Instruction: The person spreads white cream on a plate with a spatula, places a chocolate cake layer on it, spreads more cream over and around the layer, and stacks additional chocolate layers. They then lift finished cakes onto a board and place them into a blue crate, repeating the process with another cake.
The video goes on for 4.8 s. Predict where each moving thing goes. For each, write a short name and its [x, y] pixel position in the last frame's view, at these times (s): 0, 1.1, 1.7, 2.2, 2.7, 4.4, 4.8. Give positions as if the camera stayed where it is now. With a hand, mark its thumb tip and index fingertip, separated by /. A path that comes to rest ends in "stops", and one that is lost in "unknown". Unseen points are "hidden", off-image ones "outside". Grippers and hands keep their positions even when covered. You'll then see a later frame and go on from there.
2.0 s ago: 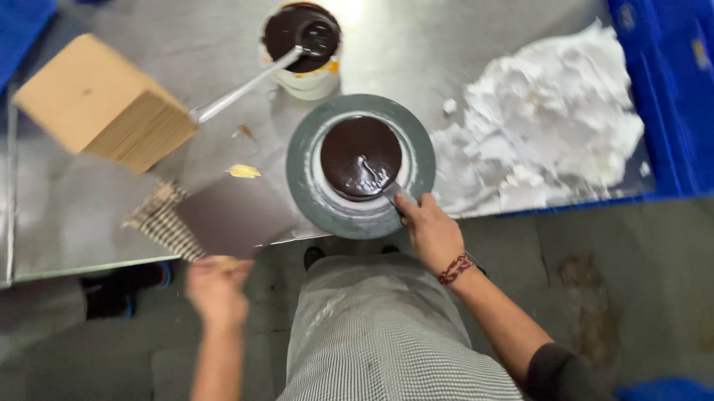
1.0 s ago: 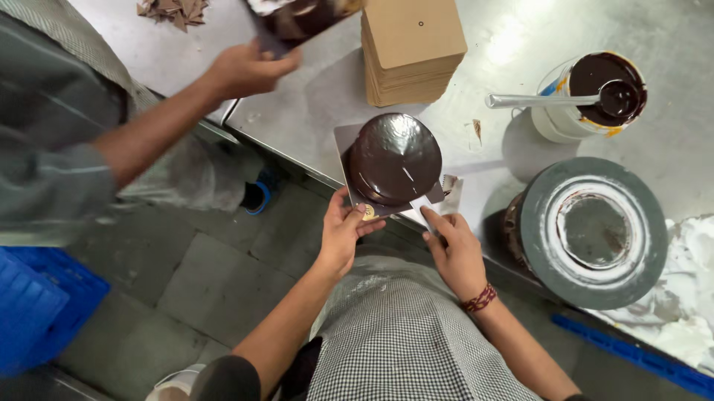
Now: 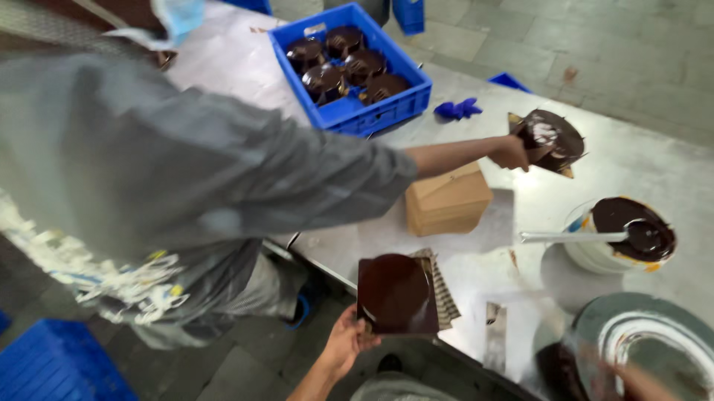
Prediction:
metal spatula with black handle: [569, 336] outside outside outside outside outside outside
chocolate-glazed round cake: [395, 290] [323, 212] stops
dark square cake board: [397, 299] [321, 217] stops
grey-green cake turntable: [653, 362] [653, 362] [660, 379] [647, 373] [609, 354] [666, 373] [628, 356]
left hand: [363, 317]/[364, 301] [330, 244]/[332, 243] [569, 273]/[569, 282] outside [496, 305]/[499, 298] outside outside
right hand: [572, 373]/[561, 338] outside outside outside outside outside outside

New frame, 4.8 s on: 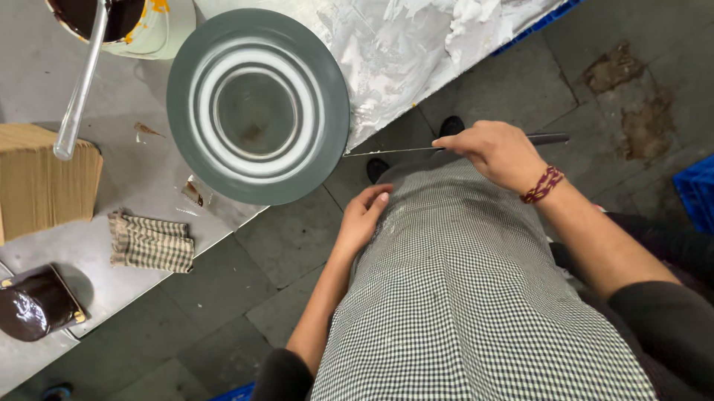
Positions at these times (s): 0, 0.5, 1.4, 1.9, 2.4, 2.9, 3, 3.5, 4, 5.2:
metal spatula with black handle: [430, 148] [424, 160] [419, 170] [420, 171] [413, 172] [408, 173] [409, 172] [410, 173] [395, 132] [461, 75]
left hand: [385, 197]/[389, 189] [379, 194]/[386, 184] [373, 200]/[378, 189] [335, 195]/[349, 185] [207, 201]/[224, 179] [313, 201]/[346, 209] [263, 199]/[293, 194] [256, 193]/[287, 202] [393, 167]/[408, 169] [309, 171]/[326, 177]
right hand: [462, 151]/[440, 143] [457, 165]/[434, 155] [449, 179]/[426, 164] [447, 182]/[427, 165] [443, 181]/[421, 165] [441, 181]/[419, 166] [443, 181]/[420, 165] [438, 183]/[421, 167] [422, 150]/[408, 123] [477, 99]/[473, 80]

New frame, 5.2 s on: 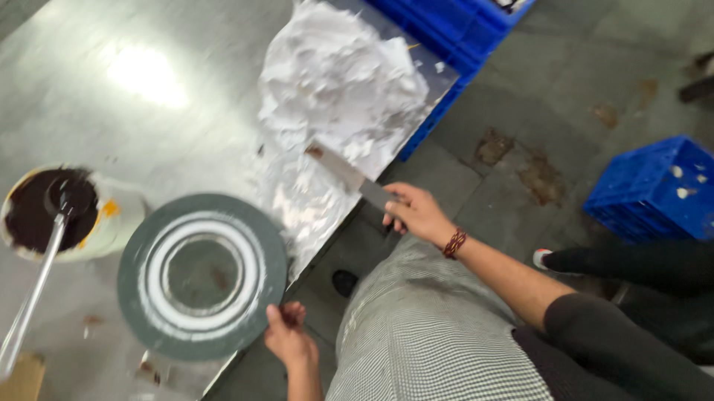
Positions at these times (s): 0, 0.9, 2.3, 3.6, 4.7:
metal spatula with black handle: [370, 190] hidden [500, 0] [295, 225] [323, 252]
grey-green cake turntable: [202, 275] [203, 260] stops
round chocolate sponge layer: hidden [437, 45] [447, 38] [233, 240] [249, 244]
left hand: [270, 308]/[288, 307] [404, 167]/[404, 164] [534, 28]/outside [316, 312]/[291, 313] [182, 280]/[142, 248]

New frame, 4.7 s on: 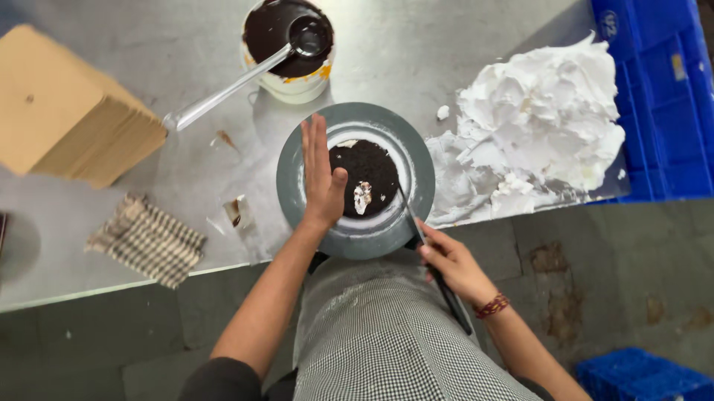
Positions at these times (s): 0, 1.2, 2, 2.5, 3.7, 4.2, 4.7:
metal spatula with black handle: [421, 234] [435, 197] [434, 201] [426, 233] [423, 221] [418, 251] [424, 246]
left hand: [346, 171]/[321, 119] [328, 168]/[293, 112] [337, 171]/[310, 114] [349, 169]/[321, 110] [334, 163]/[296, 113] [338, 256]/[344, 265] [273, 164]/[286, 173]
right hand: [425, 248]/[418, 221] [443, 233]/[437, 204] [440, 234]/[433, 207] [439, 245]/[429, 220] [441, 247]/[433, 219] [429, 273]/[419, 243] [439, 268]/[427, 242]

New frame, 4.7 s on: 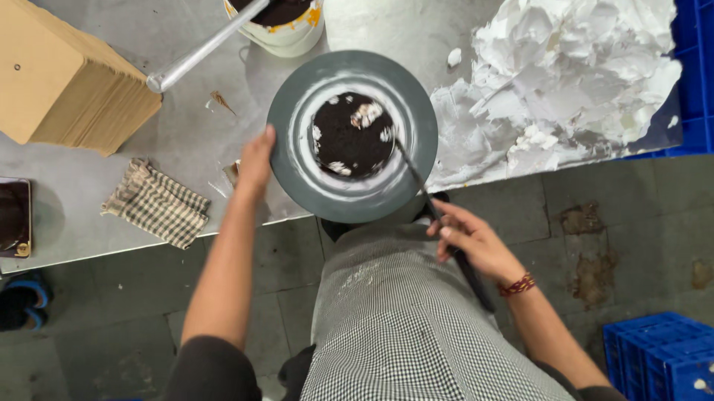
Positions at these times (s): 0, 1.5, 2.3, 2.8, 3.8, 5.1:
metal spatula with black handle: [431, 208] [431, 220] [454, 200] [460, 188] [637, 102] [521, 180]
grey-green cake turntable: [351, 136] [351, 138] [352, 136] [352, 136] [352, 136] [313, 145]
left hand: [271, 125]/[287, 134] [366, 218]/[382, 221] [366, 195]/[424, 202] [380, 125]/[466, 108] [258, 187]/[310, 166] [226, 160]/[242, 157]
right hand: [445, 231]/[435, 204] [444, 239]/[433, 229] [460, 229]/[456, 220] [497, 214]/[488, 206] [625, 130]/[633, 111] [517, 194]/[522, 175]

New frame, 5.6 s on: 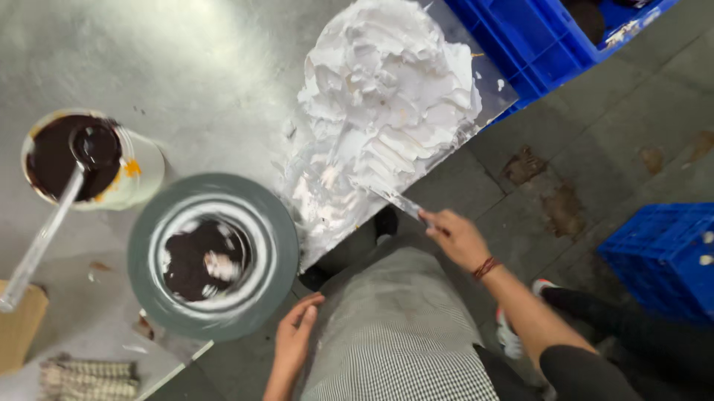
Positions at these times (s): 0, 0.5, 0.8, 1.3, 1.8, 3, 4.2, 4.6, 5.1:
metal spatula with black handle: [413, 211] [407, 229] [395, 223] [363, 213] [396, 204] [292, 254] [288, 265] [286, 284] [285, 270]
grey-green cake turntable: [213, 256] [223, 251] [237, 240] [236, 242] [226, 250] [244, 231] [237, 235] [218, 247] [239, 235]
round chocolate sponge layer: [203, 260] [219, 250] [241, 235] [252, 230] [231, 246] [265, 213] [262, 215] [246, 227] [257, 221]
left hand: [312, 312]/[321, 304] [218, 328]/[236, 310] [185, 293]/[202, 281] [200, 294]/[219, 286] [272, 320]/[295, 308] [258, 304]/[280, 304] [248, 307]/[278, 317] [233, 320]/[257, 330] [326, 311]/[334, 303]
right hand: [431, 226]/[424, 207] [410, 224]/[399, 214] [404, 235]/[388, 210] [382, 234]/[373, 217] [393, 195]/[384, 182] [324, 285]/[292, 269] [321, 305]/[295, 284] [319, 306]/[291, 285] [321, 292]/[294, 272]

